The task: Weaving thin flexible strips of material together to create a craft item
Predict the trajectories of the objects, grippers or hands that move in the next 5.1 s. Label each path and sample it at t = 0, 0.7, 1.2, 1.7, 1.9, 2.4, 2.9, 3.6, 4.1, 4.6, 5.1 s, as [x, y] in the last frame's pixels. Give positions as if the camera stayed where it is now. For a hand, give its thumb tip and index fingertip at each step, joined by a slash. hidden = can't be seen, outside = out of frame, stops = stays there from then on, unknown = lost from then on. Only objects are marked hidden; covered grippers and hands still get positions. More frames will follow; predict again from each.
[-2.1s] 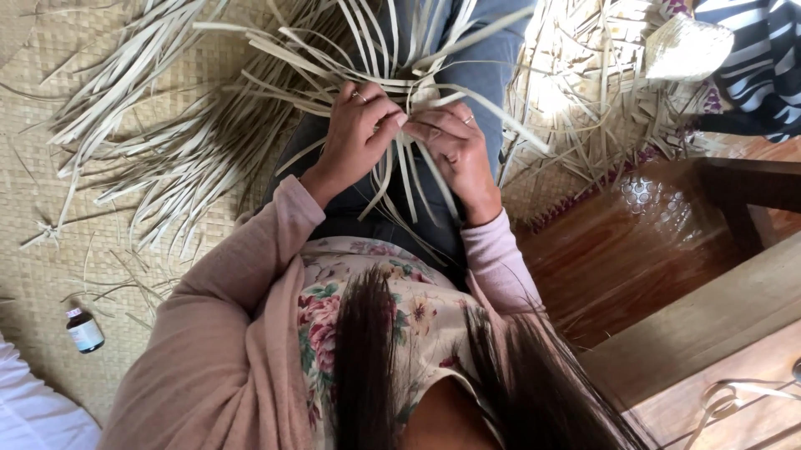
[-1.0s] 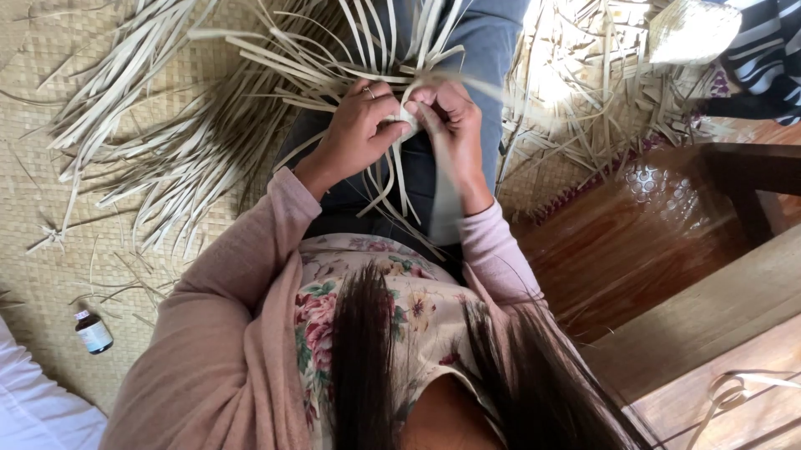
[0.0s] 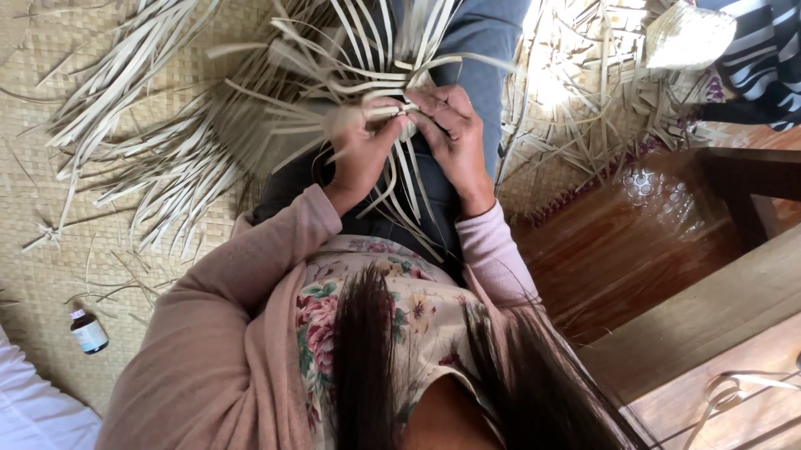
left hand: [403, 119]/[399, 107] [301, 63]/[312, 51] [401, 135]/[409, 125] [389, 116]/[394, 111] [390, 121]/[398, 114] [395, 112]/[395, 116] [403, 113]/[398, 118] [402, 114]/[398, 93] [395, 101]/[392, 91] [403, 106]/[398, 92] [390, 109]/[393, 102]
right hand: [408, 113]/[409, 97] [406, 129]/[401, 104] [402, 123]/[402, 106] [401, 122]/[401, 102] [402, 121]/[403, 102] [412, 129]/[404, 113] [426, 108]/[423, 96] [408, 128]/[395, 109] [442, 104]/[450, 77] [418, 116]/[412, 106] [425, 116]/[412, 93]

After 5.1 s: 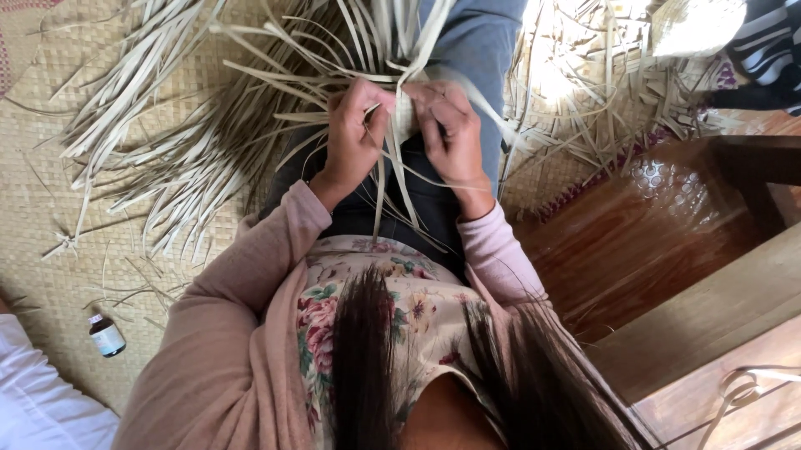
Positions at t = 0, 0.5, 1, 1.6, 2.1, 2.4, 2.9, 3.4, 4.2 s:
left hand: [386, 109]/[388, 102] [390, 118]/[388, 111] [386, 111]/[376, 103] [224, 70]/[290, 71] [368, 120]/[373, 113] [370, 115]/[367, 109] [374, 116]/[369, 112] [374, 119]/[371, 119] [380, 116]/[367, 122]
right hand: [421, 115]/[406, 92] [403, 101]/[404, 94] [405, 112]/[419, 97] [397, 118]/[400, 107] [393, 126]/[392, 104] [395, 131]/[391, 104] [389, 125]/[384, 116] [391, 126]/[379, 123] [410, 126]/[384, 121]

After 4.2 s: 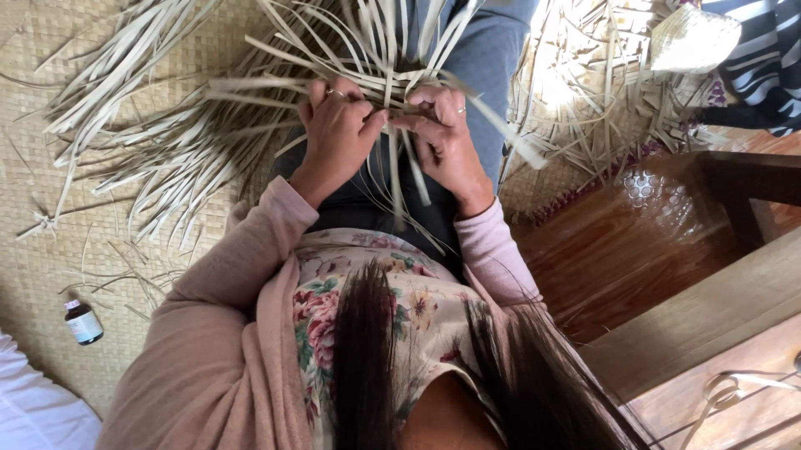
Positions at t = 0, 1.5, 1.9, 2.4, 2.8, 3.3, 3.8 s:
left hand: [385, 116]/[372, 122] [377, 112]/[383, 105] [379, 106]/[380, 104] [382, 133]/[379, 127] [364, 129]/[389, 125] [389, 125]/[391, 127] [395, 124]/[392, 129]
right hand: [417, 128]/[392, 121] [376, 134]/[366, 128] [384, 163]/[384, 147] [407, 168]/[403, 158] [444, 136]/[417, 126] [424, 138]/[401, 156] [394, 123]/[405, 117]

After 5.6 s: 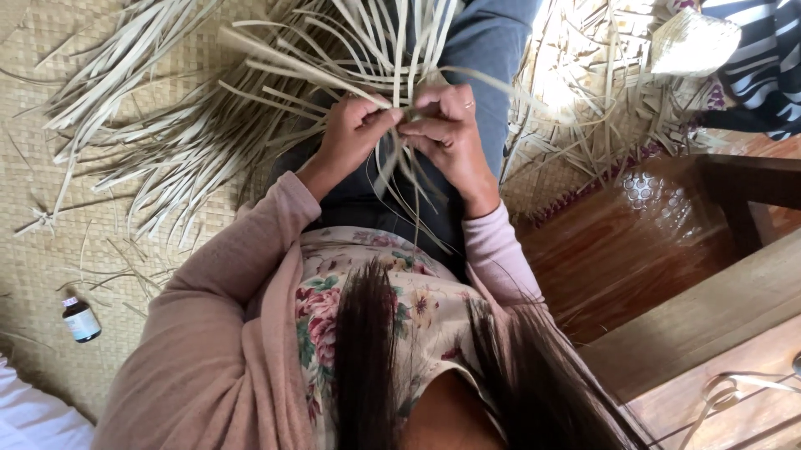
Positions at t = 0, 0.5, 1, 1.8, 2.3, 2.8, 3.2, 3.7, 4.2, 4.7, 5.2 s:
left hand: [395, 119]/[394, 122] [396, 117]/[400, 114] [374, 118]/[382, 116] [380, 120]/[382, 110] [390, 127]/[386, 124] [388, 121]/[387, 113] [375, 121]/[378, 123] [391, 133]/[383, 124] [394, 127]/[389, 127] [394, 121]/[386, 134] [397, 121]/[388, 126]
right hand: [401, 135]/[396, 128] [406, 126]/[403, 112] [407, 146]/[399, 116] [400, 133]/[404, 116] [398, 130]/[404, 116] [393, 123]/[401, 117] [401, 132]/[400, 118] [396, 123]/[396, 115] [399, 118]/[399, 103] [398, 131]/[397, 131] [408, 130]/[402, 116]

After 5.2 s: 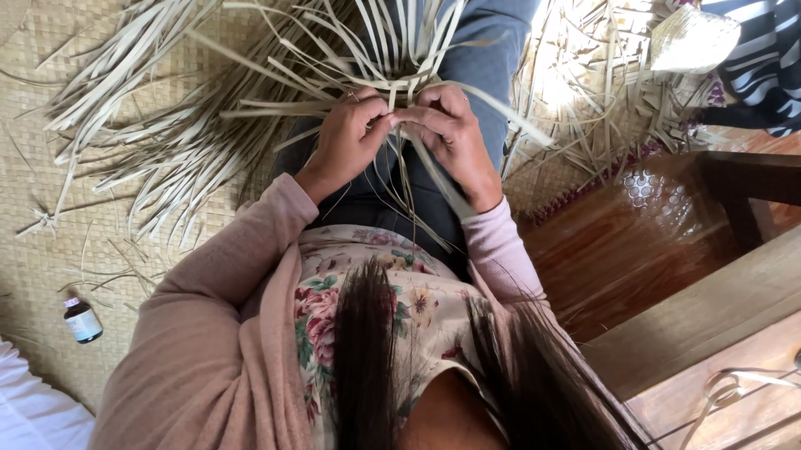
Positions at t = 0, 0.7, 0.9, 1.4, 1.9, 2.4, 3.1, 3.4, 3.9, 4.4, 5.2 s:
left hand: [394, 119]/[386, 124] [392, 113]/[376, 126] [397, 119]/[381, 111] [394, 106]/[393, 90] [290, 28]/[282, 17] [373, 113]/[363, 119] [378, 128]/[385, 121] [389, 121]/[388, 113] [382, 119]/[385, 129] [383, 118]/[391, 117] [391, 121]/[394, 125]
right hand: [406, 128]/[399, 114] [400, 126]/[392, 119] [399, 118]/[398, 99] [400, 122]/[397, 120] [396, 128]/[388, 105] [388, 134]/[392, 124] [389, 156]/[390, 150] [387, 173]/[385, 176] [406, 185]/[395, 179] [400, 125]/[394, 118] [400, 126]/[395, 122]

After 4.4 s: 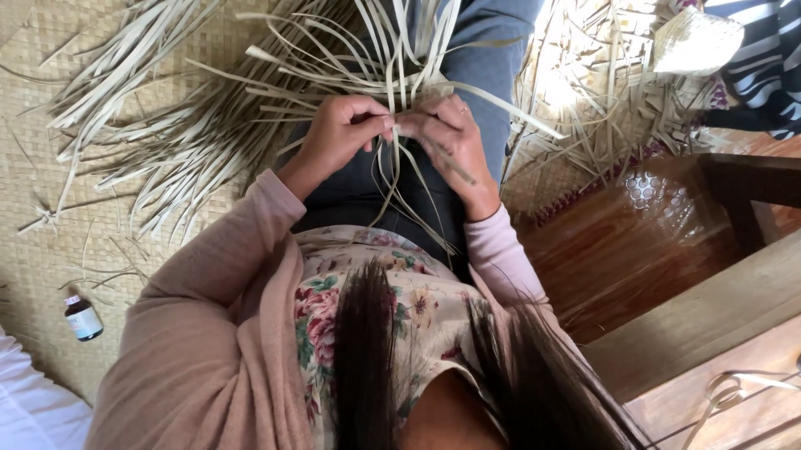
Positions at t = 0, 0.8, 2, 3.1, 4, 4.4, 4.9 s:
left hand: [387, 121]/[395, 121] [394, 125]/[398, 128] [401, 125]/[398, 122] [393, 109]/[398, 109] [403, 108]/[394, 112] [411, 112]/[394, 122] [405, 128]/[381, 132]
right hand: [403, 128]/[397, 122] [404, 130]/[398, 126] [407, 118]/[413, 100] [389, 140]/[366, 133] [425, 154]/[402, 143] [459, 200]/[440, 178] [396, 148]/[404, 136]

